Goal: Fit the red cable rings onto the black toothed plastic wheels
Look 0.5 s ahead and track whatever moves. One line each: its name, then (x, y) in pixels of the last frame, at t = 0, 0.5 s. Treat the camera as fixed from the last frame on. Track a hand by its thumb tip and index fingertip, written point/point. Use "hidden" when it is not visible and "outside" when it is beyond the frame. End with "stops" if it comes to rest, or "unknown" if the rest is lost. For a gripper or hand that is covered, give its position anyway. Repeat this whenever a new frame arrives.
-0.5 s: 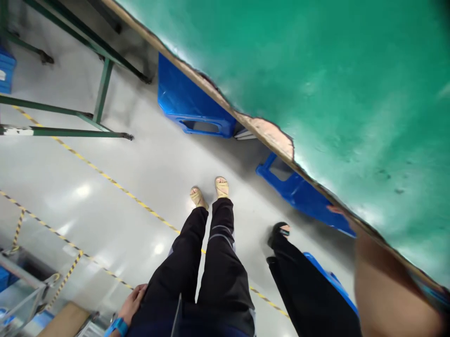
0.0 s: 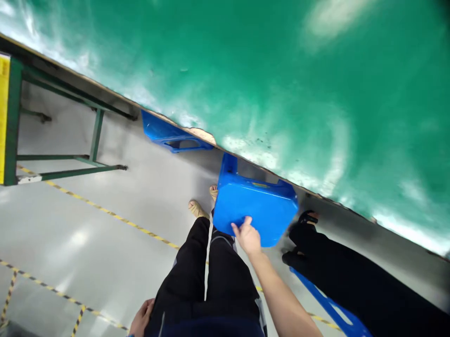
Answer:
blue plastic stool: (253, 204) (230, 205)
right hand: (233, 223)/(244, 218) (197, 236)/(207, 225)

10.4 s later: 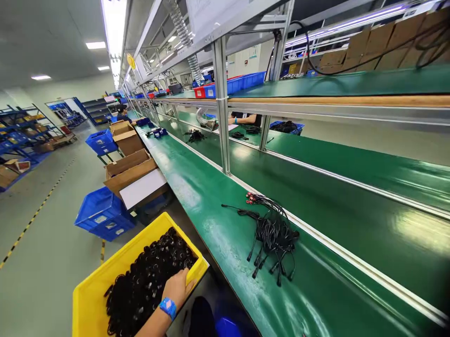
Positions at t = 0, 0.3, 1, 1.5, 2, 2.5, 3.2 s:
yellow plastic bin of black wheels: (137, 281) (157, 282) (157, 282) outside (144, 296) (158, 276) (158, 276)
bundle of black cables with red rings: (273, 234) (273, 234) (272, 228) (275, 234) (286, 254) (307, 282) (301, 269)
small dark-handled screwdriver: hidden (332, 316) hidden hidden hidden (345, 302) (337, 297)
left hand: (191, 278)/(189, 275) (240, 228)/(236, 213) (263, 245)/(261, 230) (221, 276)/(213, 255) (188, 268)/(182, 267) (261, 316)/(256, 285) (281, 260)/(299, 236)

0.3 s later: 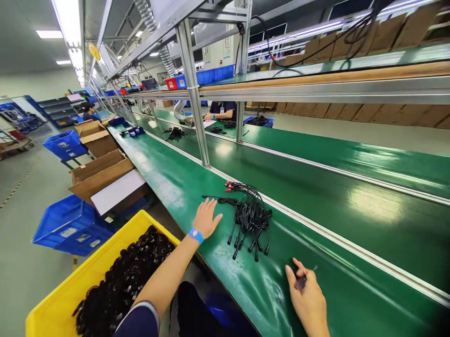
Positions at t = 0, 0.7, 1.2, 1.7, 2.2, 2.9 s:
yellow plastic bin of black wheels: (109, 284) (109, 284) outside (120, 305) (138, 281) (138, 281)
bundle of black cables with red rings: (250, 217) (250, 212) (253, 218) (263, 234) (280, 255) (275, 245)
small dark-handled screwdriver: (302, 280) hidden hidden hidden (311, 265) (305, 262)
left hand: (219, 216)/(216, 202) (242, 229)/(241, 216) (203, 265)/(194, 246) (170, 265)/(163, 265) (242, 295)/(236, 267) (258, 241)/(273, 216)
right hand: (287, 269)/(298, 278) (242, 215)/(258, 210) (243, 222)/(260, 207) (272, 248)/(276, 237) (302, 277)/(310, 264) (296, 274)/(302, 259)

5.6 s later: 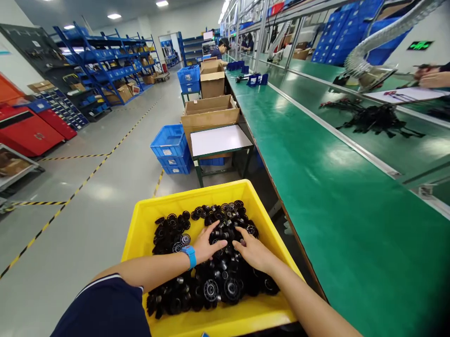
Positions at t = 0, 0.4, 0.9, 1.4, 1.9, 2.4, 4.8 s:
handful of black toothed wheels: (226, 238) (228, 231) (214, 237) (284, 228) outside outside outside
left hand: (225, 241)/(218, 221) (226, 227)/(224, 221) unknown
right hand: (235, 239)/(234, 226) (230, 234)/(231, 226) (217, 242)/(212, 228) (295, 251)/(287, 222) outside outside unknown

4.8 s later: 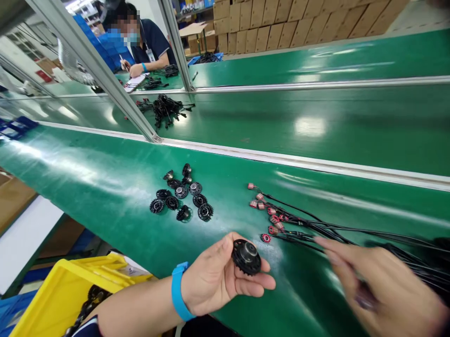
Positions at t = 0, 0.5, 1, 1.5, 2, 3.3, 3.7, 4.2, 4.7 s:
black toothed plastic wheel: (246, 256) (243, 249) (246, 252) (259, 266) (263, 263) hidden hidden (257, 275) (261, 268)
black cable with red ring: (266, 238) (263, 239) (275, 267) (293, 274) (304, 285) (297, 299) (295, 304) (301, 302) (276, 281)
small dark-handled screwdriver: hidden (303, 261) (336, 311) (343, 309) outside outside (348, 336) outside (331, 329)
left hand: (229, 237)/(254, 251) (232, 232)/(246, 239) (238, 242)/(246, 243) (263, 293)/(256, 253) (285, 304)/(284, 251) (293, 306)/(273, 274) (293, 319)/(270, 272) (290, 330)/(274, 268) (273, 285)/(278, 261)

